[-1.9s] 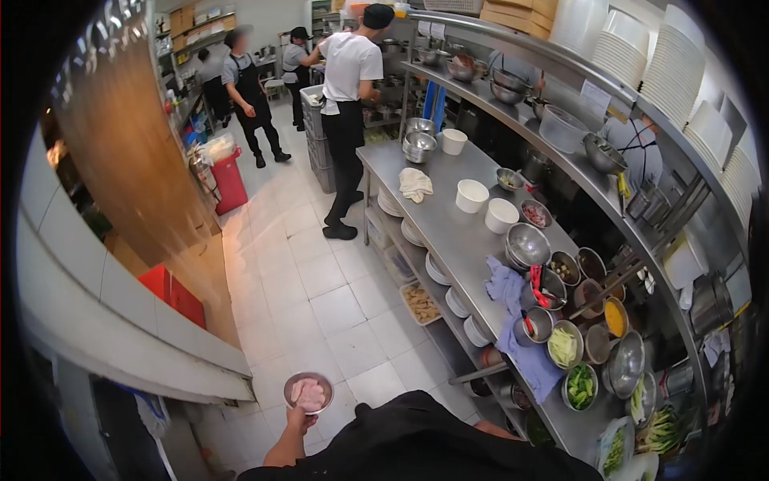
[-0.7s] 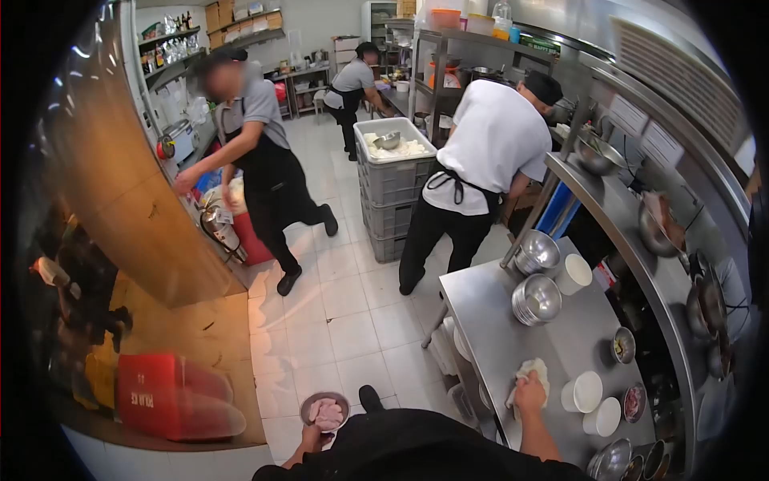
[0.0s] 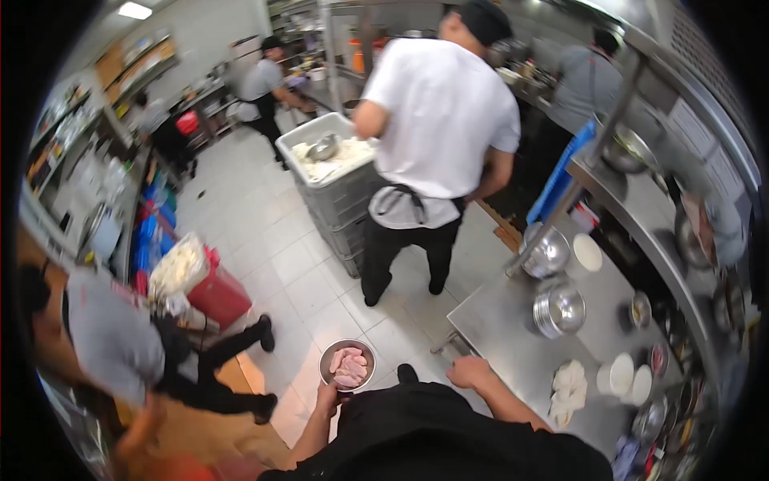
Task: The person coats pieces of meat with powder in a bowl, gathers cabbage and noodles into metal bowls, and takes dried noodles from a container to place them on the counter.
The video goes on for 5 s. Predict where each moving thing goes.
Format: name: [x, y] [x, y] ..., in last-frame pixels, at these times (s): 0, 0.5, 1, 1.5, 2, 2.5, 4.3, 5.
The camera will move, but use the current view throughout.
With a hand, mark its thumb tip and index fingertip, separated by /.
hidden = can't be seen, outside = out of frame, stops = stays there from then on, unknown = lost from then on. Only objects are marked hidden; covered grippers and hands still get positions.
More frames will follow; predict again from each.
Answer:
metal bowl of raw chicken pieces: [347, 366] [317, 362] [317, 374] [338, 375] [303, 383] [314, 383] [283, 328] [279, 218]
left hand: [342, 383]/[340, 370] [307, 376]/[313, 372] [312, 392]/[318, 387] [323, 388]/[331, 383] [301, 393]/[306, 389] [308, 394]/[313, 391] [277, 341]/[282, 336] [264, 224]/[271, 223]
right hand: [452, 369]/[459, 363] [448, 420]/[455, 419] outside [433, 476]/[430, 479] [435, 462]/[432, 465] [437, 466]/[432, 469] [421, 434]/[418, 439] [346, 232]/[355, 229]

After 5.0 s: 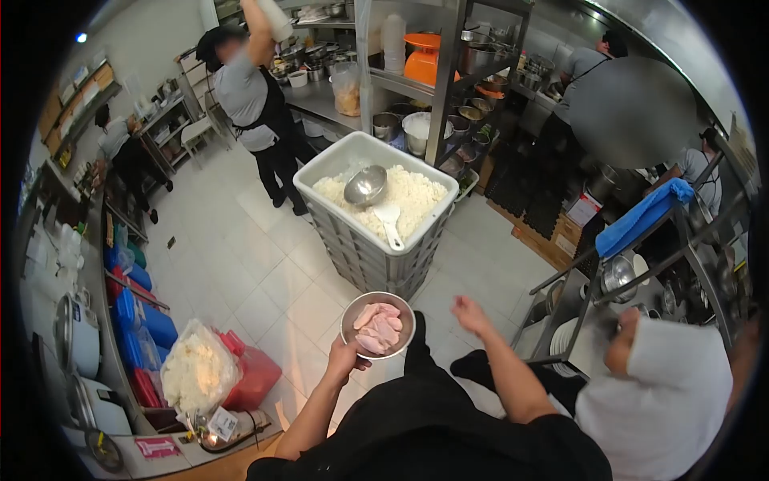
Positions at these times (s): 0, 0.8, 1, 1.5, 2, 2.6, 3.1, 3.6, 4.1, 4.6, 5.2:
metal bowl of raw chicken pieces: [377, 325] [448, 171] [453, 162] [453, 157] [456, 154] [477, 155] [493, 154] [504, 163] [482, 165] [469, 164] [472, 167]
translucent squeeze bottle: [393, 43] [393, 43] [393, 43] [393, 43] [393, 43] [393, 43] [393, 43] [393, 43] [415, 109] [424, 118] [430, 120]
left hand: [362, 343]/[363, 332] [436, 178]/[434, 176] [441, 167]/[440, 166] [448, 157]/[445, 159] [453, 155]/[451, 159] [469, 159]/[469, 159] [484, 148]/[480, 148] [403, 50]/[387, 44] [411, 108]/[421, 95] [438, 122]/[440, 117] [445, 123]/[445, 118]
right hand: [451, 306]/[454, 296] [421, 133]/[419, 128] [418, 135]/[416, 131] [425, 132]/[422, 127] [437, 117]/[433, 115] [481, 149]/[478, 144] [506, 160]/[503, 166] [516, 169]/[511, 172] [499, 165]/[496, 172] [485, 163]/[485, 173] [487, 166]/[487, 177]

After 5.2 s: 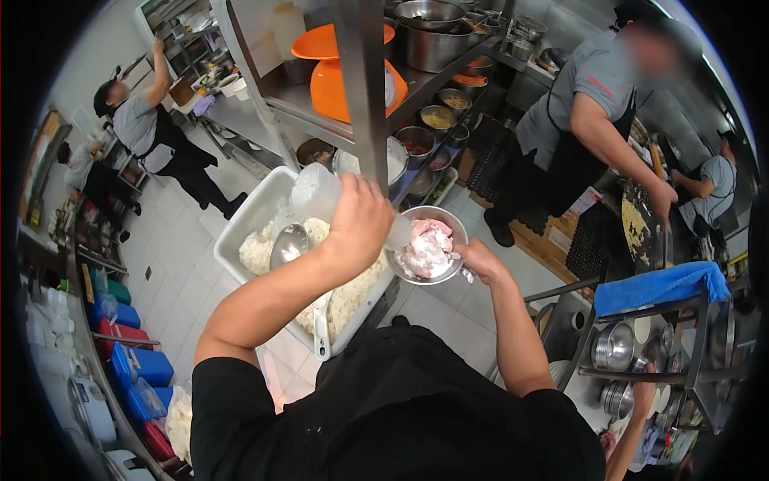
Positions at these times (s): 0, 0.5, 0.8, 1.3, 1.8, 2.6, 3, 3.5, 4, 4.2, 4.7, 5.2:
metal bowl of raw chicken pieces: [428, 245] [430, 243] [444, 238] [471, 255] [430, 338] [387, 461] outside outside outside outside outside outside
translucent squeeze bottle: [339, 207] [358, 232] [250, 135] [281, 38] [284, 56] stops
left hand: [365, 212]/[365, 199] [338, 231]/[350, 215] [268, 164]/[255, 129] [301, 55]/[276, 48] [401, 334]/[413, 310] [373, 458]/[390, 439] outside outside outside outside outside outside
right hand: [452, 245]/[452, 258] [454, 243]/[454, 254] [469, 242]/[462, 248] [497, 265]/[490, 269] [453, 357]/[451, 354] [378, 458]/[401, 437] outside outside outside outside outside outside

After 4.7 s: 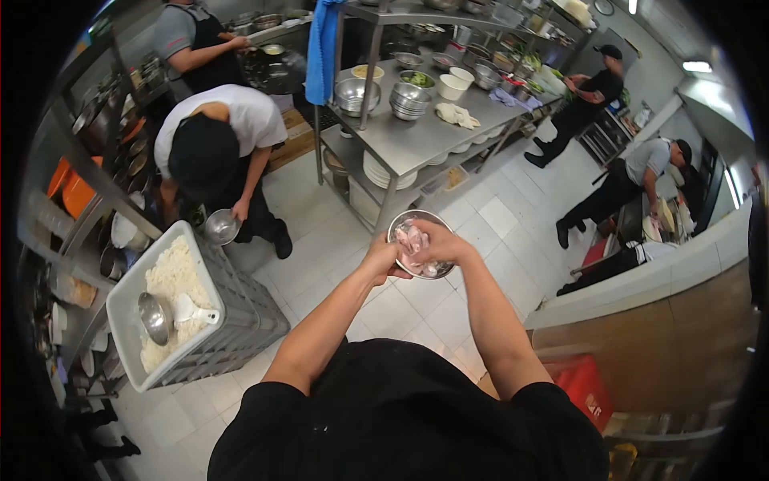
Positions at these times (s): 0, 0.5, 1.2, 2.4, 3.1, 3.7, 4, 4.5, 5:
metal bowl of raw chicken pieces: [421, 244] [417, 237] [481, 198] [501, 114] [495, 100] [494, 102] [494, 99] [498, 97] [485, 72]
left hand: [405, 250]/[407, 232] [399, 231]/[401, 221] [471, 186]/[472, 182] [495, 107]/[494, 103] [490, 94]/[488, 91] [494, 100]/[487, 98] [494, 100]/[486, 94] [495, 95]/[489, 91] [481, 70]/[473, 67]
right hand: [415, 256]/[411, 222] [413, 243]/[408, 208] [473, 202]/[473, 176] [498, 110]/[498, 102] [489, 100]/[487, 91] [490, 100]/[486, 94] [488, 97]/[481, 93] [491, 97]/[489, 93] [520, 60]/[516, 56]

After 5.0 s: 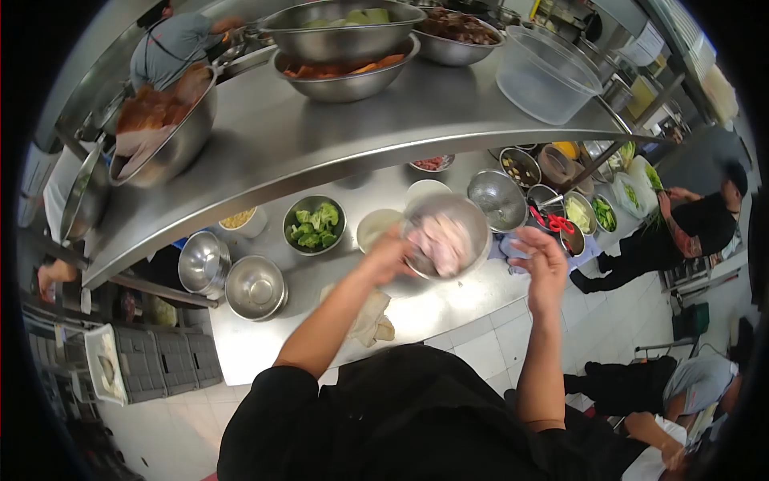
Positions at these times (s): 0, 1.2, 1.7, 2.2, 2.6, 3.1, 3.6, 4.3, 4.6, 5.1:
metal bowl of raw chicken pieces: [443, 237] [387, 180] stops
left hand: [414, 246]/[413, 222] [408, 197]/[397, 175] [530, 339]/[537, 317] [533, 319]/[532, 312] [600, 298]/[599, 295] [607, 355]/[604, 354] [626, 380]/[623, 380] [610, 442]/[607, 439] [621, 448]/[620, 441] [613, 454]/[612, 446]
right hand: [529, 247]/[522, 229] [595, 372]/[599, 363] [656, 393]/[661, 386] [661, 417]/[664, 412] [634, 471]/[638, 469] outside outside outside outside outside

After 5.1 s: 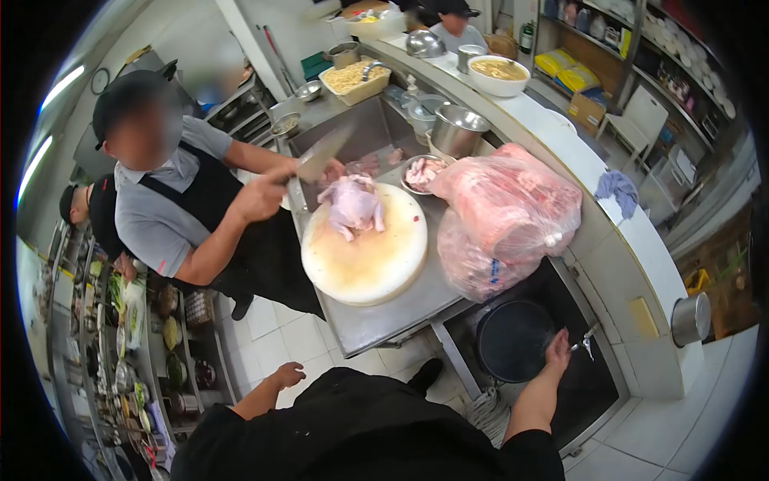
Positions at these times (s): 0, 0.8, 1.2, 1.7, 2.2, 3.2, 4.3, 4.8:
left hand: [305, 373]/[302, 366] [270, 433]/[272, 430] [265, 470]/[271, 471] outside outside outside unknown
right hand: [564, 335]/[566, 329] [452, 358]/[461, 359] [328, 356]/[333, 352] [247, 370]/[245, 366] outside unknown

